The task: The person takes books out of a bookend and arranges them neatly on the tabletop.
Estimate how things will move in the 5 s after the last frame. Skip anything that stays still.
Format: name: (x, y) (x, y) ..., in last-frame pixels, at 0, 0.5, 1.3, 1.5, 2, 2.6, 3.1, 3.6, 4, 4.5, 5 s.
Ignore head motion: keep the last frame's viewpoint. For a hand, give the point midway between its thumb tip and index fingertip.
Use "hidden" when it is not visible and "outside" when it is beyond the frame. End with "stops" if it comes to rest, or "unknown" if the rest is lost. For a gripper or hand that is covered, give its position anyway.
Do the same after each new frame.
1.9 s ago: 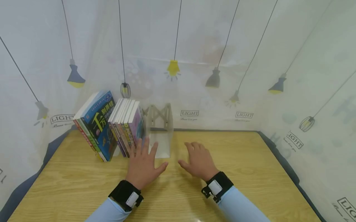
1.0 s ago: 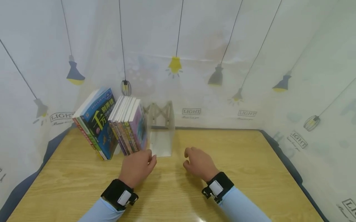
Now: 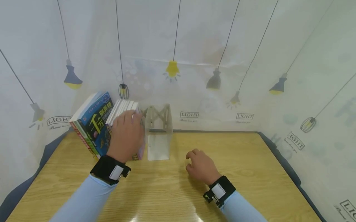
purple and white paperback book: (140, 129) (141, 130) (142, 128) (142, 128) (139, 130) (135, 133) (136, 134) (156, 155) (164, 163) (172, 155) (194, 138)
left hand: (143, 120) (141, 119) (145, 131) (146, 135) (143, 140) (136, 138) (133, 141) (149, 154) (156, 159) (157, 148) (152, 145)
right hand: (188, 159) (187, 160) (188, 158) (188, 158) (189, 159) (189, 159) (187, 154) (179, 155) (176, 159) (185, 154) (204, 140)

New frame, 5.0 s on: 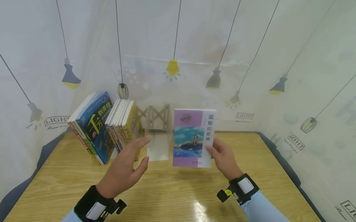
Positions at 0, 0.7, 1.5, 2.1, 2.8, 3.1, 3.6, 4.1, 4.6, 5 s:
purple and white paperback book: (194, 138) (201, 148) (199, 154) (198, 150) stops
yellow cartoon diary book: (132, 125) (132, 125) (132, 125) (132, 125) (132, 125) (132, 125) (136, 132) (137, 132) (136, 130) (137, 128)
left hand: (152, 146) (149, 147) (154, 146) (155, 148) (151, 133) (145, 124) (138, 114) (137, 118) (137, 123) (138, 129)
right hand: (204, 140) (212, 145) (205, 145) (184, 146) (184, 148) stops

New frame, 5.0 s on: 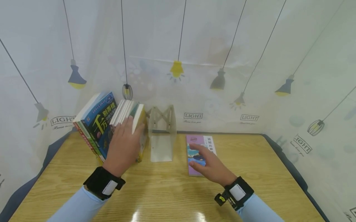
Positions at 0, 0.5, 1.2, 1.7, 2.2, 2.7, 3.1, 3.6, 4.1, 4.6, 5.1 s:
yellow cartoon diary book: (141, 129) (142, 130) (138, 134) (136, 132) (138, 129) (158, 149) (169, 164) (171, 166) (173, 165) (176, 163) (179, 157)
left hand: (142, 130) (144, 136) (133, 135) (130, 133) (128, 133) (146, 146) (156, 158) (158, 162) (159, 161) (158, 160) (152, 151)
right hand: (189, 151) (189, 152) (190, 151) (192, 152) (192, 152) (192, 147) (184, 153) (183, 161) (186, 163) (188, 162) (194, 156)

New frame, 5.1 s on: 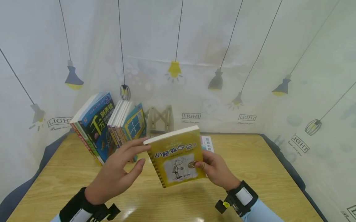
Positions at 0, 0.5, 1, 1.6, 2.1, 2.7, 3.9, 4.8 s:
yellow cartoon diary book: (177, 157) (189, 147) (199, 141) (202, 147) (205, 152) (204, 153) stops
right hand: (192, 157) (200, 150) (209, 145) (213, 147) (216, 149) (214, 150) (187, 149) (181, 154)

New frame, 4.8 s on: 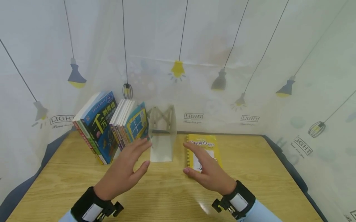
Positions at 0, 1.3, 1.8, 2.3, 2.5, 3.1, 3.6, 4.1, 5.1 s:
blue cartoon workbook: (137, 127) (137, 127) (142, 131) (142, 131) (141, 132) (139, 132) (139, 132) (137, 134) (146, 133)
left hand: (153, 149) (140, 112) (138, 116) (139, 120) (138, 119) (133, 115) (134, 117) (133, 117) (143, 129)
right hand: (184, 154) (187, 155) (186, 156) (185, 157) (185, 158) (184, 157) (185, 157) (183, 157) (190, 158)

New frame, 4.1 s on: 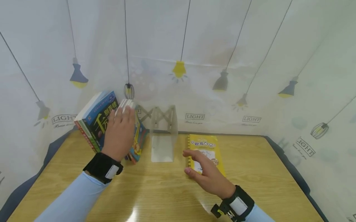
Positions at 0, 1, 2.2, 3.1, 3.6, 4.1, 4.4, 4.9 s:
blue cartoon workbook: (139, 134) (145, 132) (135, 142) (173, 166) (176, 160) (197, 140) (204, 141) (208, 151)
left hand: (134, 117) (144, 129) (128, 139) (164, 163) (158, 153) (152, 153) stops
right hand: (184, 158) (191, 159) (190, 161) (188, 162) (196, 160) (212, 149) (220, 148) (222, 154)

